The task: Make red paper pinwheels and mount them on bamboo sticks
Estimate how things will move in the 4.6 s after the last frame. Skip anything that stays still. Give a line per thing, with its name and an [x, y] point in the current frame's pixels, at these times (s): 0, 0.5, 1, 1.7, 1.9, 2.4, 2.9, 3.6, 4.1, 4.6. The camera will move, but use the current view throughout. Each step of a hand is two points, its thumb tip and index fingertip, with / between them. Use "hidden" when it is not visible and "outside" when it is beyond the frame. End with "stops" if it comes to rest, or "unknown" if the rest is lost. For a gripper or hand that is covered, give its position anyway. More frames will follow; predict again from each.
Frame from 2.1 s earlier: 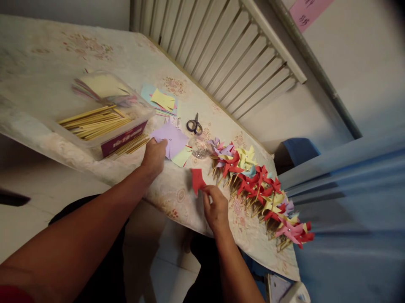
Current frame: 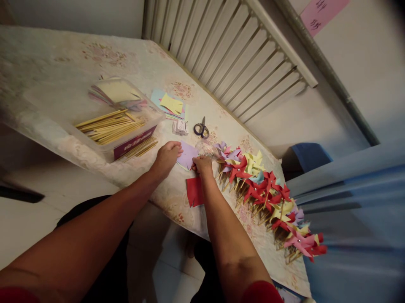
left hand: [179, 148]/[182, 145] [185, 156]/[187, 151] [186, 155]/[188, 153] [184, 155]/[184, 150] [183, 154]/[182, 149] [182, 153]/[181, 150] [183, 154]/[181, 152] [183, 156]/[185, 154] [182, 156]/[182, 153] [186, 157]/[186, 154]
right hand: [192, 160]/[193, 164] [198, 159]/[197, 161] [188, 154]/[190, 150] [187, 155]/[188, 150] [187, 155]/[188, 150] [191, 158]/[194, 154] [187, 148]/[188, 144] [182, 146]/[184, 142] [184, 151]/[186, 147] [212, 161]/[211, 158]

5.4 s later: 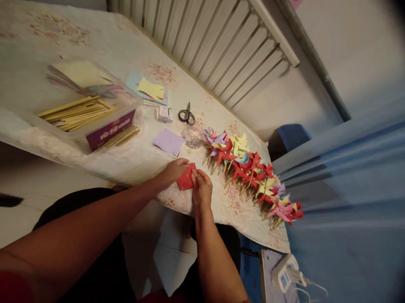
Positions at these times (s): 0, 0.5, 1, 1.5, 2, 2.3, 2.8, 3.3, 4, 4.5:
red paper square: [186, 177] [193, 167] [189, 171] stops
left hand: [187, 167]/[190, 163] [188, 178]/[194, 173] [185, 182]/[188, 171] [186, 183]/[189, 170] [183, 183]/[188, 170] [184, 183]/[190, 170] [185, 182]/[187, 168] [184, 182]/[186, 168] [191, 176]/[192, 164] [194, 177]/[196, 166]
right hand: [197, 174]/[198, 171] [183, 183]/[186, 168] [185, 187]/[190, 174] [187, 200]/[194, 186] [178, 181]/[182, 165] [179, 178]/[185, 164] [183, 178]/[188, 165] [186, 194]/[194, 178] [185, 196]/[195, 179] unknown

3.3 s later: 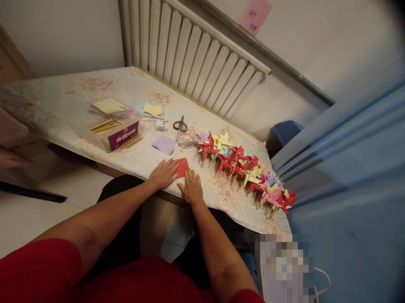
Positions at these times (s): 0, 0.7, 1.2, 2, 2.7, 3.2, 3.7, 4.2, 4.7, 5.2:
left hand: [177, 174]/[180, 164] [181, 167]/[183, 159] [185, 170]/[188, 162] [185, 171]/[189, 164] [185, 173]/[188, 165] [186, 172]/[188, 164] [179, 176]/[183, 167] [161, 168]/[161, 165] [159, 161]/[158, 162] [158, 163]/[159, 162]

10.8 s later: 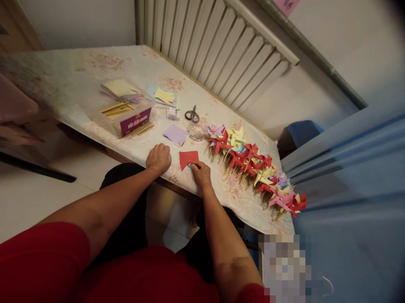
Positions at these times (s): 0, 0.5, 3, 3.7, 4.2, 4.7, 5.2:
red paper square: [189, 159] [189, 159] [212, 156] [189, 187] [197, 203] [200, 216] [198, 218]
left hand: [168, 154]/[169, 153] [168, 153]/[168, 153] [167, 153]/[169, 153] [193, 184]/[197, 182] [202, 210]/[199, 204] [205, 217]/[202, 210] [202, 217]/[198, 209]
right hand: [192, 165]/[189, 164] [192, 164]/[190, 163] [215, 160]/[214, 161] [197, 203]/[188, 200] [215, 207]/[213, 201] [205, 213]/[204, 208] [208, 209]/[206, 210]

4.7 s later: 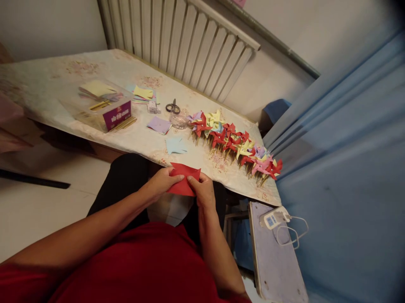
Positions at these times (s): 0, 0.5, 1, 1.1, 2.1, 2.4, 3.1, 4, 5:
left hand: [187, 178]/[185, 176] [186, 180]/[184, 178] [186, 180]/[184, 179] [186, 180]/[184, 179] [181, 174]/[183, 172] [174, 177]/[177, 158] [173, 179]/[177, 181] [180, 177]/[177, 180] [181, 174]/[178, 177]
right hand: [188, 176]/[187, 175] [190, 174]/[189, 176] [194, 170]/[193, 180] [194, 170]/[194, 181] [186, 175]/[186, 173] [191, 172]/[191, 170] [189, 172]/[189, 170] [186, 173]/[186, 172] [186, 173]/[185, 172]

